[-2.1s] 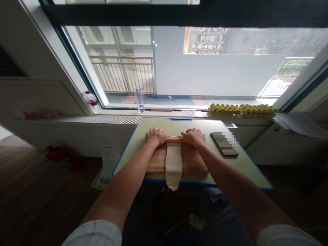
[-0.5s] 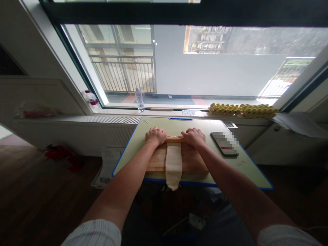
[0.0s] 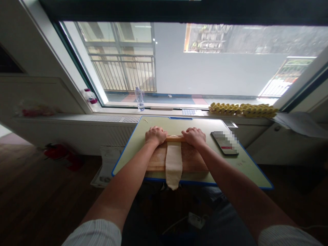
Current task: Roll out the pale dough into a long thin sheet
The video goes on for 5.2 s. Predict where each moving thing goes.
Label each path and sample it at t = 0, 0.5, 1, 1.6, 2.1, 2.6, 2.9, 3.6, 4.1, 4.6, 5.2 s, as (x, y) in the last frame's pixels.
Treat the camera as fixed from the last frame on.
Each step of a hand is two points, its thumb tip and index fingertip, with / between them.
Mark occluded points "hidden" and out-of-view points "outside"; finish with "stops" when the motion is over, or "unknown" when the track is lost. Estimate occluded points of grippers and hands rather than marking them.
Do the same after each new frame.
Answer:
left hand: (165, 132)/(163, 134) (165, 132)/(163, 132) (166, 127)/(162, 126) (166, 128)/(163, 127) (167, 134)/(164, 134) (167, 141)/(162, 136) (167, 140)/(163, 135) (167, 132)/(164, 130) (168, 127)/(163, 124) (167, 126)/(163, 124) (167, 129)/(164, 126)
right hand: (184, 131)/(186, 133) (184, 131)/(186, 133) (184, 127)/(188, 126) (184, 129)/(188, 127) (185, 135)/(186, 136) (186, 141)/(189, 141) (185, 140)/(189, 140) (183, 132)/(186, 129) (181, 127)/(187, 125) stops

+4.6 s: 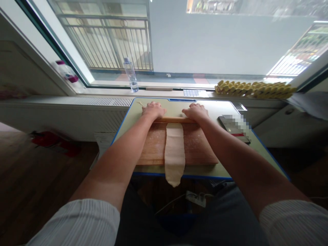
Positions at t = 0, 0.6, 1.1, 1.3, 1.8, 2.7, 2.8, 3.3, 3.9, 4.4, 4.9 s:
wooden rolling pin: (174, 120) (174, 123) (174, 126) (175, 128) (175, 136) (175, 129) (174, 129) (175, 134) (176, 135) (175, 136) (176, 141)
left hand: (166, 110)/(160, 107) (165, 113)/(162, 110) (165, 118)/(163, 117) (166, 120)/(164, 120) (164, 131)/(162, 124) (166, 120)/(164, 115) (166, 119)/(164, 114) (164, 125)/(166, 119) (163, 130)/(162, 124) (162, 132)/(162, 125) (161, 143)/(163, 134)
right hand: (184, 111)/(190, 108) (184, 113)/(190, 110) (185, 118)/(188, 117) (188, 122)/(188, 123) (189, 130)/(194, 123) (186, 119)/(188, 113) (185, 118)/(188, 113) (186, 125)/(185, 120) (188, 136)/(191, 127) (187, 137)/(190, 130) (191, 149)/(190, 138)

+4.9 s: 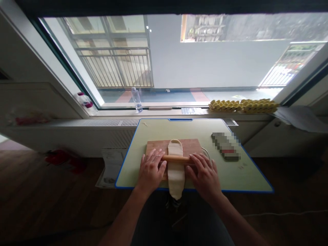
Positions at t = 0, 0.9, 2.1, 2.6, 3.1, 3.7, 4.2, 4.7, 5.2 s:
wooden rolling pin: (176, 159) (176, 157) (176, 154) (174, 146) (176, 154) (178, 156) (178, 157) (176, 154) (178, 151)
pale dough strip: (176, 169) (176, 169) (176, 169) (176, 169) (176, 169) (176, 168) (177, 167) (177, 140) (163, 148)
left hand: (164, 161)/(165, 152) (167, 154)/(164, 145) (169, 149)/(164, 142) (169, 135)/(166, 132) (170, 151)/(167, 143) (174, 143)/(172, 140) (180, 140)/(179, 141) (172, 118)/(170, 118) (145, 141)/(144, 136)
right hand: (189, 166)/(189, 155) (186, 160)/(189, 148) (184, 154)/(188, 144) (180, 137)/(185, 132) (183, 155)/(188, 145) (187, 159)/(186, 155) (188, 161)/(187, 156) (192, 160)/(191, 155) (193, 158)/(193, 153)

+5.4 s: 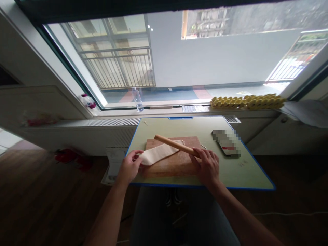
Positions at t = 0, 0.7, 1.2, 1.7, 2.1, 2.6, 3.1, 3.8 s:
wooden rolling pin: (178, 146) (191, 155) (189, 133) (185, 137) (184, 140) (177, 148) (179, 154) (179, 150)
pale dough strip: (161, 152) (165, 149) (166, 157) (181, 174) (185, 176) stops
wooden cutting board: (173, 157) (173, 157) (174, 156) (182, 164) stops
left hand: (142, 156)/(143, 151) (156, 145)/(155, 139) (162, 156)/(158, 149) (170, 165)/(166, 157) (177, 161)/(174, 155) (175, 163)/(175, 163) (166, 147)/(166, 144) (164, 143)/(164, 138)
right hand: (193, 154)/(193, 149) (201, 170)/(201, 167) (194, 144)/(194, 142) (194, 149)/(193, 145) (195, 153)/(193, 148) (191, 158)/(189, 153) (193, 157)/(188, 152) (188, 140)/(188, 133)

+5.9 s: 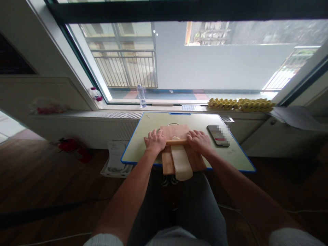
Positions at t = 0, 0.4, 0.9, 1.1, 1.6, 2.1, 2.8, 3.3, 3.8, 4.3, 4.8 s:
wooden rolling pin: (177, 142) (174, 138) (174, 140) (176, 142) (176, 141) (173, 136) (175, 138) (177, 145) (175, 140) stops
left hand: (163, 136)/(162, 131) (162, 129)/(161, 126) (164, 131)/(162, 126) (165, 135)/(162, 130) (164, 134)/(162, 129) (163, 126)/(161, 123) (163, 131)/(163, 127) (165, 141)/(163, 135) (163, 133)/(163, 129) (163, 128)/(163, 125) (164, 130)/(163, 126)
right hand: (189, 137)/(188, 133) (185, 130)/(185, 125) (184, 133)/(184, 127) (187, 135)/(187, 132) (187, 138)/(185, 135) (182, 126)/(187, 122) (183, 132)/(183, 128) (188, 140)/(192, 135) (186, 131)/(187, 128) (182, 128)/(185, 123) (184, 130)/(186, 124)

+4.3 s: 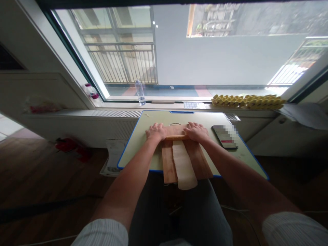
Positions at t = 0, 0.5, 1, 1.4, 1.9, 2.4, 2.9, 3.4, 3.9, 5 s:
wooden rolling pin: (175, 137) (176, 139) (178, 145) (179, 145) (178, 144) (176, 139) (177, 137) (177, 140) (179, 145) (176, 136)
left hand: (164, 129)/(163, 125) (165, 131)/(164, 126) (166, 140)/(165, 135) (168, 138)/(165, 130) (167, 136)/(165, 129) (165, 128)/(164, 125) (165, 125)/(164, 122) (167, 130)/(164, 125) (166, 136)/(165, 131) (163, 122)/(163, 121)
right hand: (185, 128)/(188, 122) (186, 131)/(189, 124) (191, 139)/(192, 134) (187, 136)/(188, 128) (186, 135)/(188, 128) (186, 128)/(188, 122) (186, 125)/(189, 121) (186, 130)/(189, 124) (188, 134)/(190, 127) (183, 122)/(188, 120)

